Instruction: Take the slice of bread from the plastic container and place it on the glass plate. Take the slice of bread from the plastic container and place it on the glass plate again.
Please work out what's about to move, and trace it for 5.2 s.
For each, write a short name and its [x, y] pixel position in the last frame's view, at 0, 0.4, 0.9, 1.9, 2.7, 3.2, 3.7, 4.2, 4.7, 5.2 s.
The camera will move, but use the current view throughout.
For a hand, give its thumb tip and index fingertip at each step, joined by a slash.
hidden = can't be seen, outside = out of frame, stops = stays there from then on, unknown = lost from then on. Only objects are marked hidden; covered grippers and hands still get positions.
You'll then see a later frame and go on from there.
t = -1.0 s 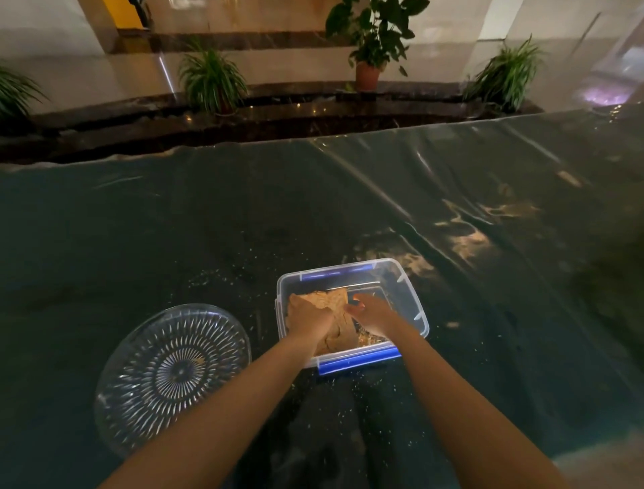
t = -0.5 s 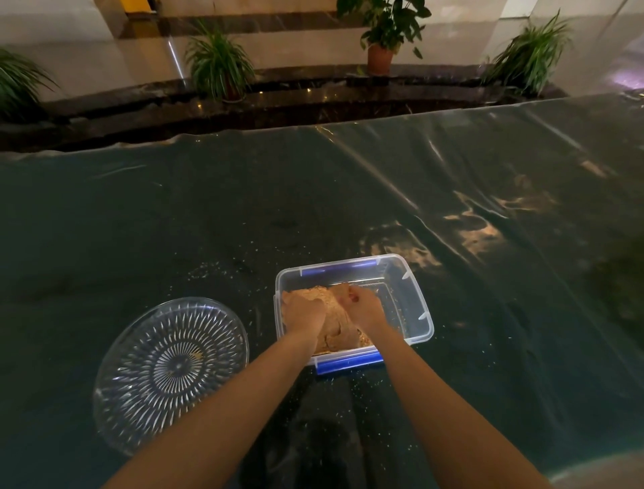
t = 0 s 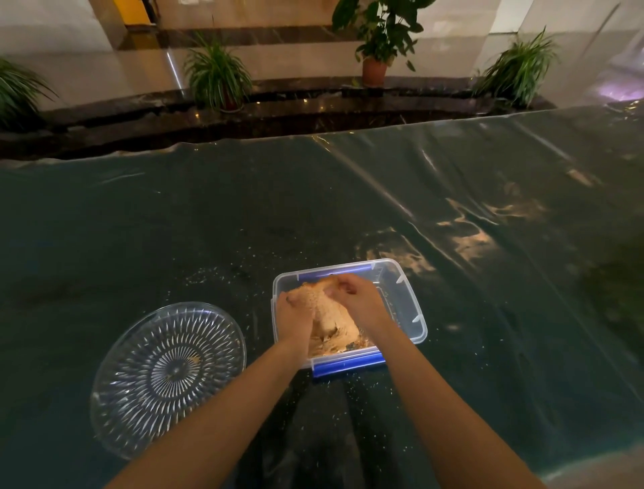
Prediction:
slice of brown bread: [327, 313] [320, 289] [265, 298] [180, 345] [169, 344] stops
slice of brown bread: hidden [314, 334] [314, 334] [314, 334] [314, 334] [320, 325] [319, 324] [323, 314] [297, 289] [192, 340]
left hand: [299, 294]/[298, 295] [298, 269]/[309, 270] [234, 285]/[226, 277] [149, 349]/[142, 332] [237, 293]/[238, 275] [329, 300]/[291, 295] [323, 296]/[287, 304] [301, 294]/[308, 301] [271, 278]/[267, 273] [160, 339]/[163, 327]
right hand: [326, 289]/[327, 283] [327, 261]/[329, 249] [279, 265]/[284, 259] [195, 337]/[208, 309] [276, 282]/[277, 287] unknown

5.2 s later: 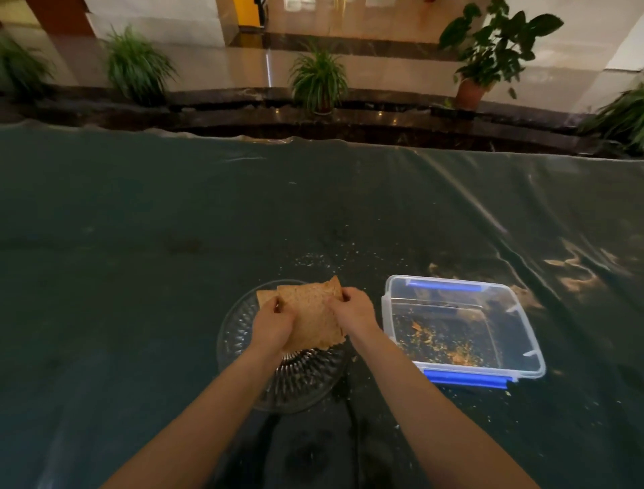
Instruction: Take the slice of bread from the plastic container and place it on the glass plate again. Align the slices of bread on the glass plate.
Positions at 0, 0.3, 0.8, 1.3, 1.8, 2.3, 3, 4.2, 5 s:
slice of brown bread: [268, 299] hidden hidden hidden hidden [288, 301] [287, 312] stops
slice of brown bread: [311, 316] [294, 315] [289, 318] [291, 321] [286, 317] [291, 330] [283, 346] [285, 366] [286, 370]
left hand: [290, 307]/[288, 297] [269, 310]/[261, 293] [275, 312]/[266, 304] [274, 310]/[267, 294] [272, 311]/[255, 290] [273, 322]/[254, 303] [265, 337]/[253, 316] [266, 347]/[258, 323] [269, 351]/[256, 326]
right hand: [328, 296]/[330, 293] [311, 298]/[316, 296] [307, 302]/[311, 302] [294, 308]/[308, 298] [289, 306]/[305, 290] [292, 318]/[310, 302] [292, 329]/[298, 311] [290, 341]/[308, 317] [297, 345]/[315, 324]

